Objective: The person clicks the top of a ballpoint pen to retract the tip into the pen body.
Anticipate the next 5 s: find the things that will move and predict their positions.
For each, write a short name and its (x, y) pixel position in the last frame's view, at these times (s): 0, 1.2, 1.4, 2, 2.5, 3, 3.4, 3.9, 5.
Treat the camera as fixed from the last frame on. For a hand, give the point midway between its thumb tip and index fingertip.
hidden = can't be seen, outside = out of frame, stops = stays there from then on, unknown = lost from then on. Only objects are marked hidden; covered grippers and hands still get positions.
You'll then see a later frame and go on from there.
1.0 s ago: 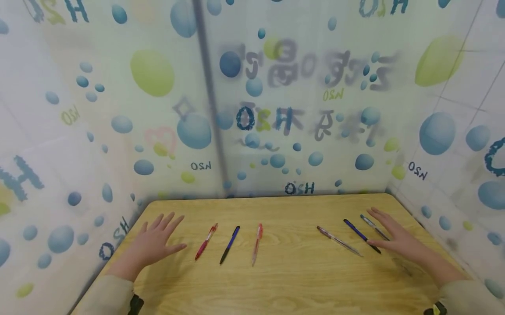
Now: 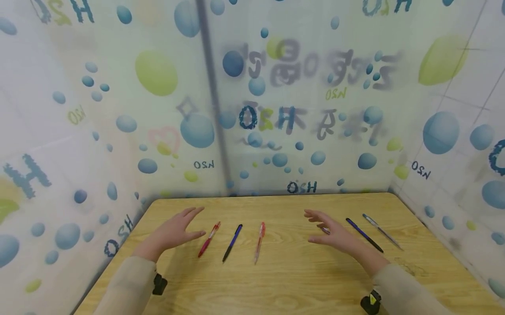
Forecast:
red ballpoint pen: (209, 240) (209, 240) (209, 240) (209, 240) (209, 237) (209, 237) (215, 235) (230, 224) (263, 215)
left hand: (200, 220) (209, 229) (209, 232) (212, 238) (211, 240) (209, 237) (216, 233) (231, 221) (262, 213)
right hand: (302, 223) (264, 231) (261, 233) (256, 239) (256, 240) (254, 237) (249, 230) (246, 221) (262, 200)

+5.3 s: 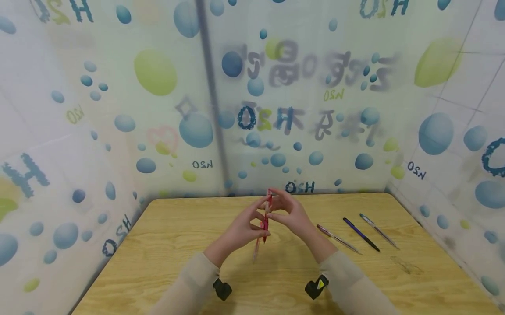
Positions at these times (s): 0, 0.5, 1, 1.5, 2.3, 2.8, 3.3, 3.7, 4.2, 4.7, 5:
red ballpoint pen: (267, 216) (270, 216) (272, 217) (273, 219) (273, 220) (271, 218) (267, 218) (254, 222) (235, 224) (216, 221) (211, 222)
left hand: (266, 214) (268, 212) (269, 214) (269, 214) (270, 215) (269, 217) (266, 223) (254, 226) (234, 226) (215, 224) (209, 226)
right hand: (264, 201) (266, 200) (266, 201) (267, 201) (268, 203) (266, 202) (265, 202) (263, 210) (269, 221) (275, 229) (277, 235)

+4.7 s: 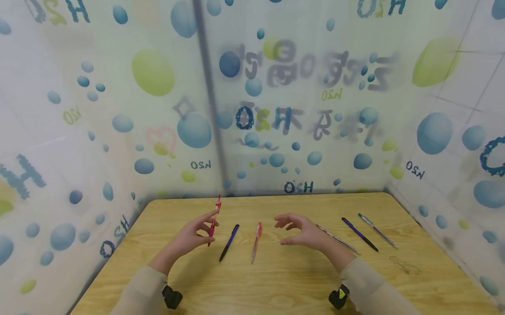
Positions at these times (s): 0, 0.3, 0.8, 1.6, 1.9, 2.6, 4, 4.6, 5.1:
red ballpoint pen: (214, 221) (203, 224) (196, 233) (186, 237) (184, 239) (197, 238) stops
left hand: (213, 225) (207, 226) (199, 233) (196, 241) (195, 242) (191, 236) (227, 239) (233, 246) (232, 245)
right hand: (273, 229) (275, 235) (277, 242) (272, 249) (273, 248) (270, 239) (265, 234) stops

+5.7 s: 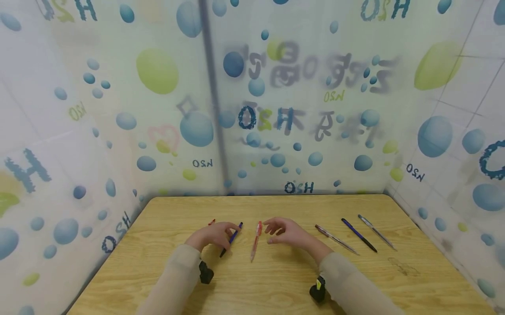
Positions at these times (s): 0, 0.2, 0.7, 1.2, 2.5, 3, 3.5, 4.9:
blue and black ballpoint pen: (231, 240) (234, 238) (245, 224) (257, 218) (273, 219) stops
left hand: (231, 241) (233, 239) (244, 223) (254, 214) (269, 216) stops
right hand: (262, 231) (258, 228) (256, 220) (258, 213) (269, 203) stops

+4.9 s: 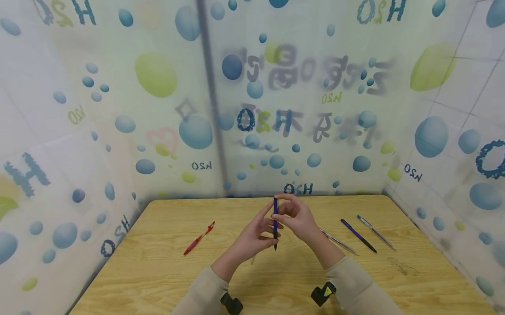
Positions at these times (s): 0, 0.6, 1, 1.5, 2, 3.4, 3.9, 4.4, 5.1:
blue and black ballpoint pen: (275, 223) (276, 219) (267, 218) (253, 219) (240, 226) (225, 236) (226, 238) (225, 239) (229, 235)
left hand: (271, 220) (273, 224) (267, 224) (251, 224) (237, 230) (221, 243) (222, 244) (223, 240) (240, 234)
right hand: (271, 206) (272, 202) (271, 205) (275, 215) (282, 220) (280, 235) (279, 238) (280, 237) (283, 231)

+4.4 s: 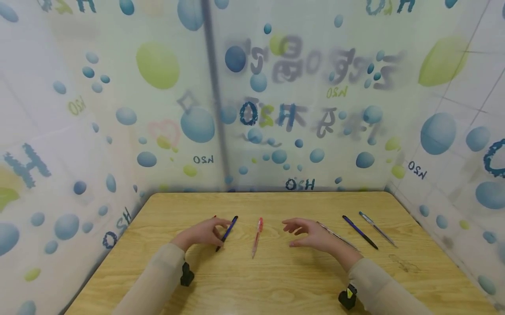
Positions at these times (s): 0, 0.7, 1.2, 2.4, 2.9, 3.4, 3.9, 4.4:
pink translucent ballpoint pen: (257, 237) (257, 237) (257, 237) (274, 234) (276, 236) (276, 240) (281, 236) (291, 216)
left hand: (224, 235) (242, 229) (257, 234) (262, 245) (262, 245) (260, 244) (266, 232) (268, 213)
right hand: (281, 232) (285, 227) (284, 229) (277, 234) (277, 233) (276, 232) (273, 224) (277, 206)

